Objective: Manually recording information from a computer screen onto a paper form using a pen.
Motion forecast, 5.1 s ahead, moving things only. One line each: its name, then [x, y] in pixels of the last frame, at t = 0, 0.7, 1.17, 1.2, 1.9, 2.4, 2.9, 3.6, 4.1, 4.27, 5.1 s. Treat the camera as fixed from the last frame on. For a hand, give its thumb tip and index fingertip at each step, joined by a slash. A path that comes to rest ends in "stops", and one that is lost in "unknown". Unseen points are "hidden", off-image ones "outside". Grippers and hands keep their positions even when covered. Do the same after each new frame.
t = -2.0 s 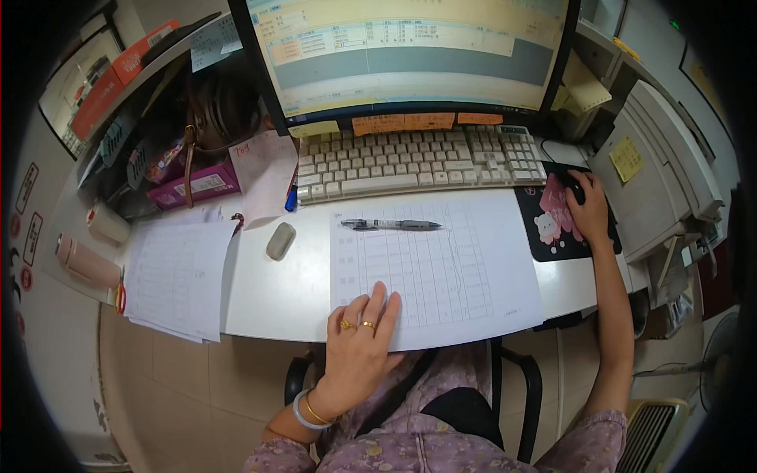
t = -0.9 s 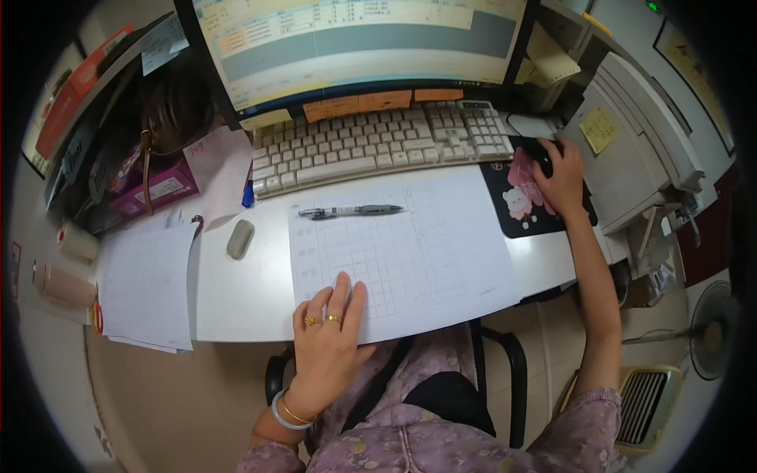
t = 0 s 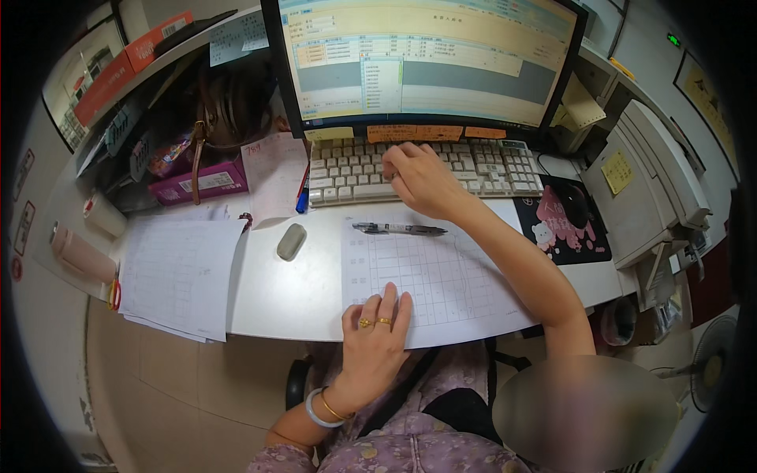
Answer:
right hand: [394, 181]/[383, 170] [534, 171]/[533, 162] [534, 177]/[534, 175] [533, 177]/[534, 175] [508, 177]/[505, 167] [523, 180]/[518, 169] [540, 173]/[540, 167] [560, 204]/[563, 185] [560, 204]/[563, 186] [561, 204]/[563, 186] [477, 170]/[470, 152]

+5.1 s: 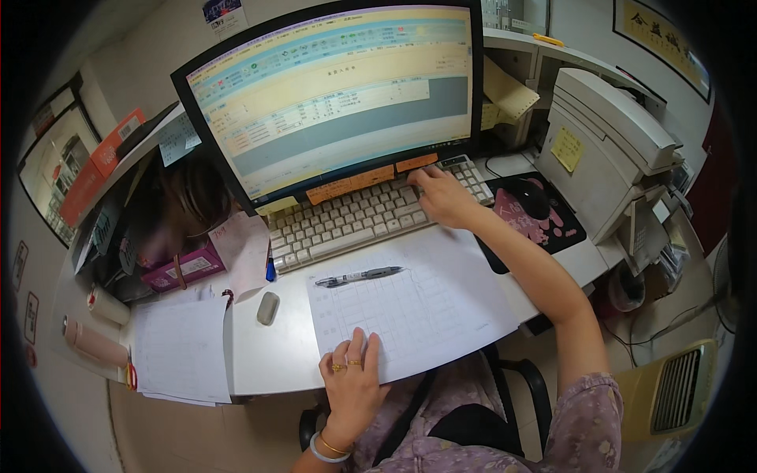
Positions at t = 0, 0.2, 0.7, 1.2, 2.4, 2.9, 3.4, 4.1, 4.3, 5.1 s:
right hand: [421, 198]/[410, 182] [429, 196]/[417, 180] [514, 203]/[511, 181] [518, 201]/[517, 182] stops

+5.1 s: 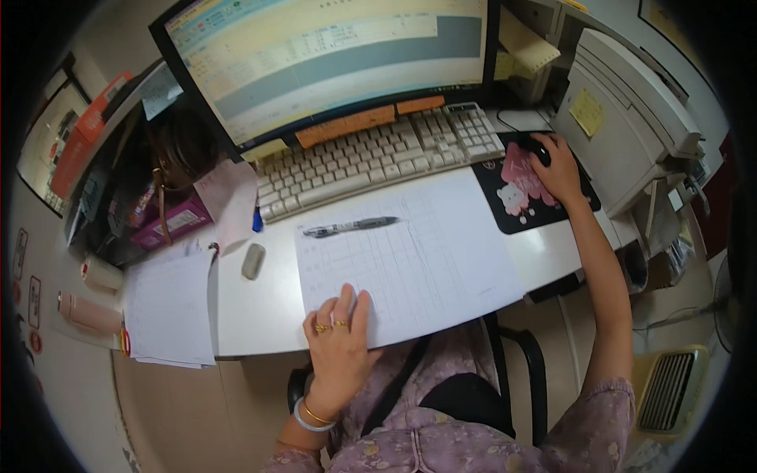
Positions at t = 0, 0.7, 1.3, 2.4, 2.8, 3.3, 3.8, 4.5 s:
right hand: [530, 158]/[531, 137] [525, 153]/[520, 136] [494, 160]/[487, 147] [525, 157]/[526, 133] unknown

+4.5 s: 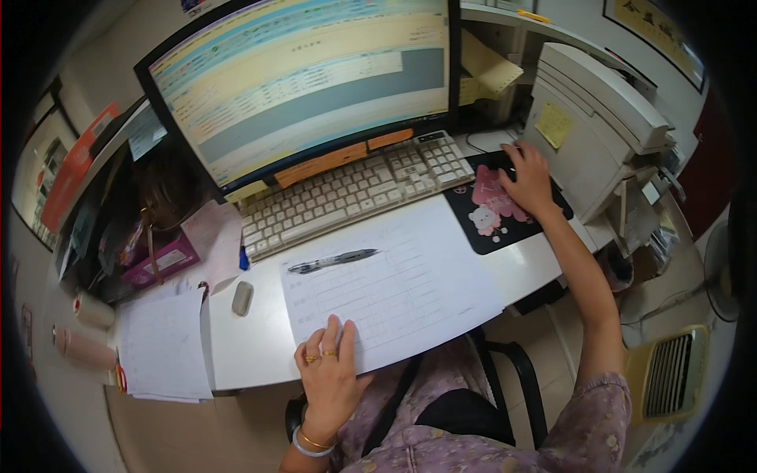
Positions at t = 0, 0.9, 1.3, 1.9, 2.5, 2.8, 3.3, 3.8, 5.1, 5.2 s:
black and clear pen: [334, 260] [334, 260] [334, 260] [334, 260] [334, 260] [333, 257] [340, 268] [338, 269] [380, 235] [379, 234]
right hand: [500, 171]/[498, 150] [497, 177]/[495, 156] [500, 178]/[498, 158] [501, 176]/[498, 157] [436, 213]/[430, 202] [368, 257]/[369, 246] [310, 309]/[328, 302] [310, 308]/[331, 301] [395, 244]/[407, 228] [396, 240]/[407, 225]

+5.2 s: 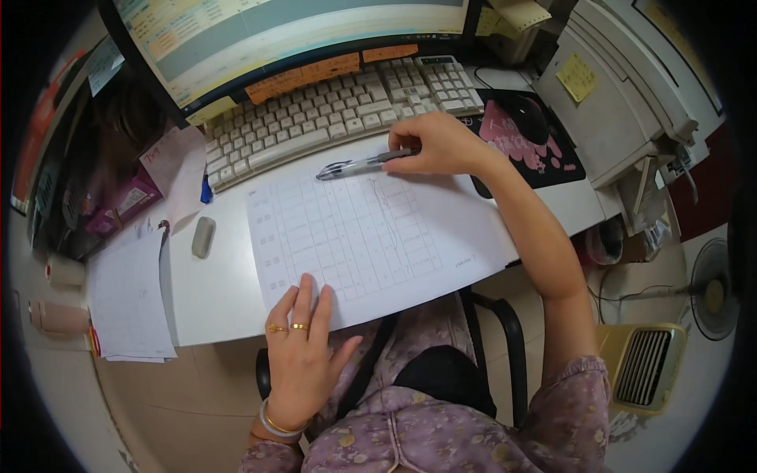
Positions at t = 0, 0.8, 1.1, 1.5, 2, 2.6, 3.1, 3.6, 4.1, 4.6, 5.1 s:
right hand: [388, 171]/[403, 155] [396, 158]/[398, 148] [395, 148]/[398, 138] [398, 156]/[397, 144] [400, 156]/[398, 144] [398, 155]/[397, 143] [398, 156]/[397, 144] [398, 156]/[397, 144] [399, 157]/[398, 144] [473, 91]/[465, 86] [469, 95]/[464, 88]

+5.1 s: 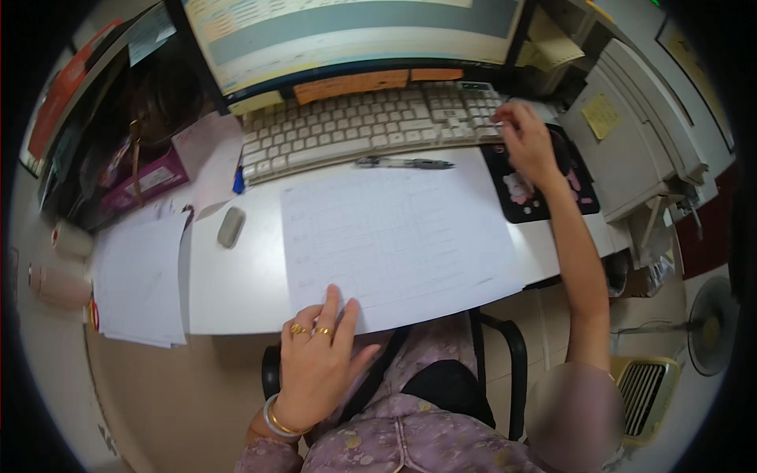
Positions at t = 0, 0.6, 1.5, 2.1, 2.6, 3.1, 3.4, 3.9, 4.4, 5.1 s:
black computer mouse: [557, 151] [557, 151] [557, 151] [557, 151] [557, 151] [544, 134] [548, 144] stops
right hand: [502, 124]/[497, 117] [502, 124]/[498, 120] [504, 119]/[498, 116] [501, 122]/[496, 117] [489, 122]/[486, 115] [534, 139]/[533, 114] [537, 150]/[540, 128] unknown

